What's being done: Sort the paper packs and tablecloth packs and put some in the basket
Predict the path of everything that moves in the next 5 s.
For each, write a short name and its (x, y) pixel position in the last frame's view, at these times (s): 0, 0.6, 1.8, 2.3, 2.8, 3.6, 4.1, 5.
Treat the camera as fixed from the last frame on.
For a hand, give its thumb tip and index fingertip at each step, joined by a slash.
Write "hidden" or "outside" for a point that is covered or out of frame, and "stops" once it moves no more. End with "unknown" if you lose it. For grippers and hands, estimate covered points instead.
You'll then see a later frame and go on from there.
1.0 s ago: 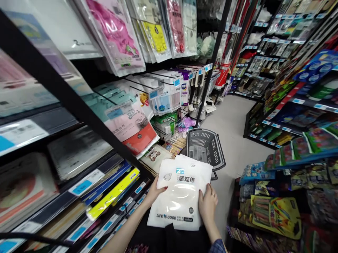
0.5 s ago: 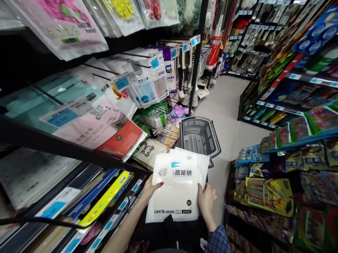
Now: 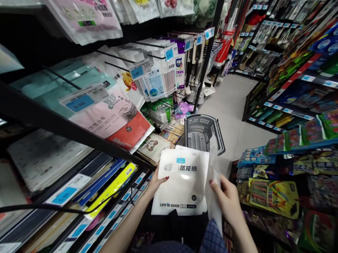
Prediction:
white steamer paper pack: (214, 193) (183, 181) hidden hidden hidden hidden hidden hidden
white steamer paper pack: hidden hidden (216, 180) (186, 180) (183, 180) hidden hidden hidden
white steamer paper pack: hidden hidden hidden hidden hidden (207, 180) (185, 181) (179, 183)
left hand: (168, 176)/(164, 165) (168, 178)/(167, 169) (168, 179)/(168, 169) (161, 173)/(166, 171) (167, 177)/(159, 163) (167, 178)/(167, 168) (162, 174)/(166, 169) (165, 177)/(162, 173)
right hand: (211, 181)/(207, 179) (193, 177)/(201, 166) (226, 179)/(227, 184) (164, 178)/(163, 178) (187, 180)/(193, 166) (217, 175)/(218, 180) (169, 176)/(169, 181) (200, 185)/(203, 188)

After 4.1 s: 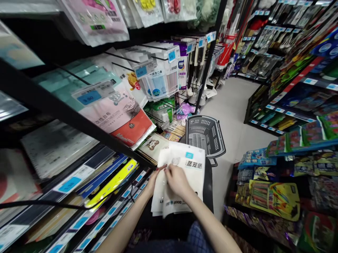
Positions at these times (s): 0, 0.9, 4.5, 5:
white steamer paper pack: (184, 177) (178, 181) hidden (199, 154)
right hand: (169, 171)/(169, 176) (199, 183)/(202, 186) unknown

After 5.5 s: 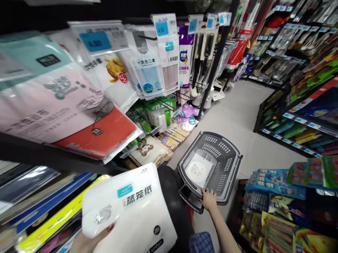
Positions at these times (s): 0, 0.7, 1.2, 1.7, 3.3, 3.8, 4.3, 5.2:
stack of white steamer paper packs: (129, 218) (128, 230) (134, 220) (100, 240) hidden hidden (141, 208) (133, 229)
white steamer paper pack: hidden (132, 224) (137, 216) (105, 231) (203, 166) (200, 166) (197, 166) (197, 166)
left hand: (114, 220)/(110, 212) (100, 232)/(85, 210) (119, 229)/(119, 208) outside/(102, 224) unknown
right hand: (199, 196)/(203, 190) (156, 207)/(163, 199) (167, 198)/(173, 199) outside (209, 170)/(211, 172) unknown

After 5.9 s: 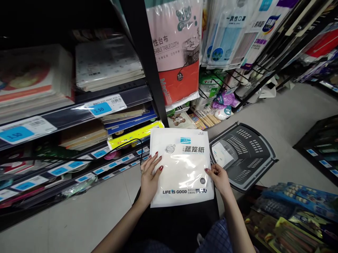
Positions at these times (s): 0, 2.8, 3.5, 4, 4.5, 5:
white steamer paper pack: (182, 167) hidden (222, 153) stops

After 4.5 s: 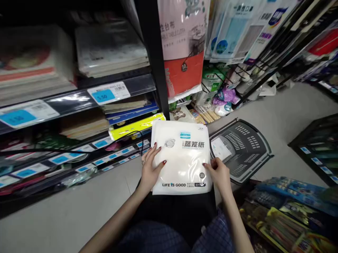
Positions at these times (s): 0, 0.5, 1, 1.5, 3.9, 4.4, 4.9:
stack of white steamer paper packs: (181, 158) (181, 158) (181, 158) (161, 156) hidden hidden hidden
white steamer paper pack: (182, 158) (183, 159) (183, 159) (194, 172) (221, 150) (219, 149) (222, 150)
left hand: (164, 160)/(162, 148) (163, 160)/(162, 151) (163, 161)/(164, 153) (163, 167)/(181, 162) unknown
right hand: (205, 164)/(212, 167) (207, 164)/(213, 170) (207, 165)/(213, 169) (169, 186)/(167, 188) (222, 155)/(223, 156) (223, 157)/(223, 158) (229, 151)/(226, 154)

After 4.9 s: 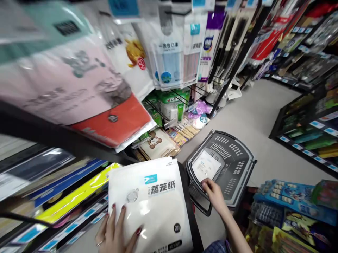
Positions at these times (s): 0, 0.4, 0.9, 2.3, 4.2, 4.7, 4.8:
stack of white steamer paper packs: hidden (142, 225) (139, 230) outside hidden hidden hidden
white steamer paper pack: hidden (145, 223) (143, 227) outside (215, 168) (212, 169) (211, 170)
right hand: (203, 182)/(202, 185) (181, 224)/(185, 220) (175, 228)/(182, 223) outside (223, 175)/(224, 175) unknown

